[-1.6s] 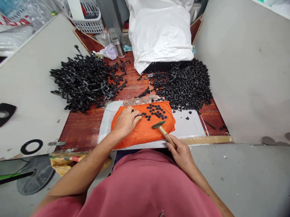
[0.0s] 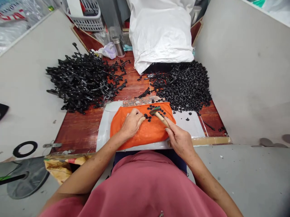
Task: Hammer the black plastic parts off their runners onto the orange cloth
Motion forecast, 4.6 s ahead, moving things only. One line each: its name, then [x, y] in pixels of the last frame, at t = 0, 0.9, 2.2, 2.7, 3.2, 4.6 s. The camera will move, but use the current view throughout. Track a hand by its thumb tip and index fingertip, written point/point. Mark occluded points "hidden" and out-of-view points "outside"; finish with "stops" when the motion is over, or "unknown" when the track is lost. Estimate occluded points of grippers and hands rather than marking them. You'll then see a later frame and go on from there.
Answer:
small wooden-handled hammer: [164, 121] [165, 127] [166, 125] [159, 127] [159, 128] [161, 134]
black plastic runner: [144, 116] [146, 118] [147, 119] [146, 120] [141, 122] [143, 123]
left hand: [144, 117]/[143, 121] [146, 121]/[145, 124] [146, 121]/[145, 125] [146, 122]/[146, 121] [139, 124]/[139, 120] [141, 114]/[142, 113]
right hand: [168, 129]/[164, 118] [168, 134]/[165, 124] [170, 133]/[167, 121] [165, 134]/[161, 123] [165, 136]/[162, 125] [166, 141]/[162, 130]

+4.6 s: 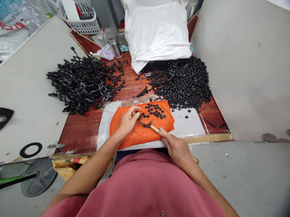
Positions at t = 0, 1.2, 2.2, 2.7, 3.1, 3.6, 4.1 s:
small wooden-handled hammer: [159, 133] [160, 132] [155, 117] [155, 117] [166, 123] [163, 126] [162, 128]
black plastic runner: [141, 122] [141, 117] [141, 117] [141, 117] [136, 119] [137, 120] [55, 60]
left hand: [139, 114]/[141, 112] [140, 110]/[140, 113] [140, 110]/[141, 114] [139, 110]/[141, 111] [136, 108]/[138, 110] [138, 117]/[141, 114] [70, 64]/[69, 57]
right hand: [165, 140]/[161, 129] [165, 139]/[161, 128] [162, 124]/[157, 113] [160, 124]/[156, 113] [169, 131]/[167, 120] [168, 134]/[164, 125] [169, 135]/[164, 125]

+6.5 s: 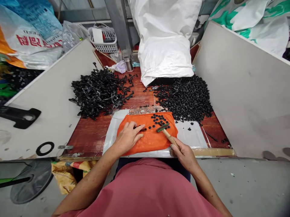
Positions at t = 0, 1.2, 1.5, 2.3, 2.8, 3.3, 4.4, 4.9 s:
small wooden-handled hammer: [170, 137] [170, 138] [170, 138] [162, 134] [168, 144] [168, 143] [173, 134] [169, 138]
black plastic runner: [141, 130] [145, 129] [146, 131] [149, 135] [148, 130] [149, 131] [145, 122] [147, 124]
left hand: [139, 131]/[143, 125] [147, 128]/[144, 129] [148, 131]/[147, 127] [147, 129]/[148, 132] [146, 124]/[144, 129] [147, 125]/[145, 129] [147, 125]/[148, 119] [149, 125]/[149, 123]
right hand: [173, 144]/[168, 136] [172, 144]/[168, 136] [172, 144]/[169, 137] [159, 141]/[156, 139] [172, 151]/[168, 143] [173, 150]/[169, 141] [175, 141]/[174, 130] [174, 147]/[171, 136]

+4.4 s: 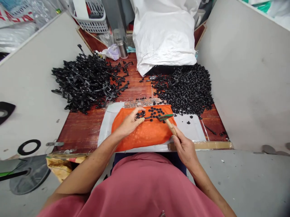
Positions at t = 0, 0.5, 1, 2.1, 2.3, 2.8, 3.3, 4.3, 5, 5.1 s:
small wooden-handled hammer: [171, 128] [167, 132] [170, 131] [162, 123] [160, 124] [166, 134] [166, 134] [161, 115] [161, 111] [159, 113]
black plastic runner: [142, 116] [144, 117] [144, 119] [140, 124] [144, 127] [138, 119] [139, 121] [147, 110] stops
left hand: [144, 119]/[145, 112] [146, 119]/[147, 116] [146, 120]/[146, 118] [139, 123]/[145, 125] [142, 127]/[143, 128] [143, 108]/[141, 111] [145, 109]/[143, 114] stops
right hand: [174, 136]/[172, 124] [172, 141]/[169, 130] [173, 138]/[171, 126] [167, 131]/[163, 119] [167, 132]/[163, 120] [171, 143]/[167, 132] [171, 142]/[167, 131] [166, 120]/[163, 109] [164, 119]/[161, 108] [164, 120]/[160, 109]

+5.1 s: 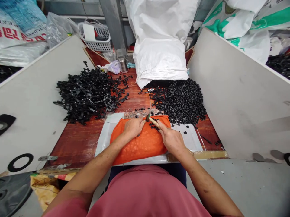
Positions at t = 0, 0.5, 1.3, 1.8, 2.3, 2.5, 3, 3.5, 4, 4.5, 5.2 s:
small wooden-handled hammer: [157, 125] [182, 133] [180, 134] stops
black plastic runner: hidden hidden hidden hidden hidden hidden hidden [158, 93] [140, 122] [140, 138] [139, 134]
left hand: [144, 121]/[142, 124] [120, 87]/[111, 79] [147, 120]/[144, 124] [155, 133]/[153, 135] [164, 136]/[163, 135] [162, 135]/[161, 135] [160, 111]/[159, 112] [158, 89]/[157, 90] [134, 124]/[139, 124] [137, 141]/[139, 137] [139, 131]/[139, 137]
right hand: [162, 131]/[158, 120] [184, 140]/[183, 131] [183, 141]/[181, 134] stops

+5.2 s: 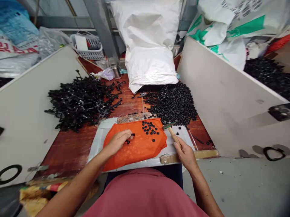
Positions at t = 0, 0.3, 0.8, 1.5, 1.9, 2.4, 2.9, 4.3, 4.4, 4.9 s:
small wooden-handled hammer: [174, 136] [174, 135] [174, 136] [170, 135] [154, 129] [153, 130] [157, 132] [161, 146] stops
black plastic runner: [130, 137] [132, 136] [137, 132] [137, 130] [137, 130] [139, 130] [135, 133] [140, 134] stops
left hand: [131, 134]/[131, 141] [135, 130]/[132, 136] [138, 127]/[135, 133] [138, 127]/[137, 132] [138, 128]/[136, 133] [138, 130]/[140, 129] [136, 131]/[138, 126] [141, 125]/[142, 128] stops
right hand: [175, 143]/[173, 135] [175, 143]/[173, 135] [175, 143]/[173, 135] [173, 142]/[171, 133] [160, 137]/[156, 126] [158, 136]/[154, 126] [163, 139]/[158, 128] [167, 155]/[162, 144] [168, 156]/[163, 145] [169, 154]/[164, 143]

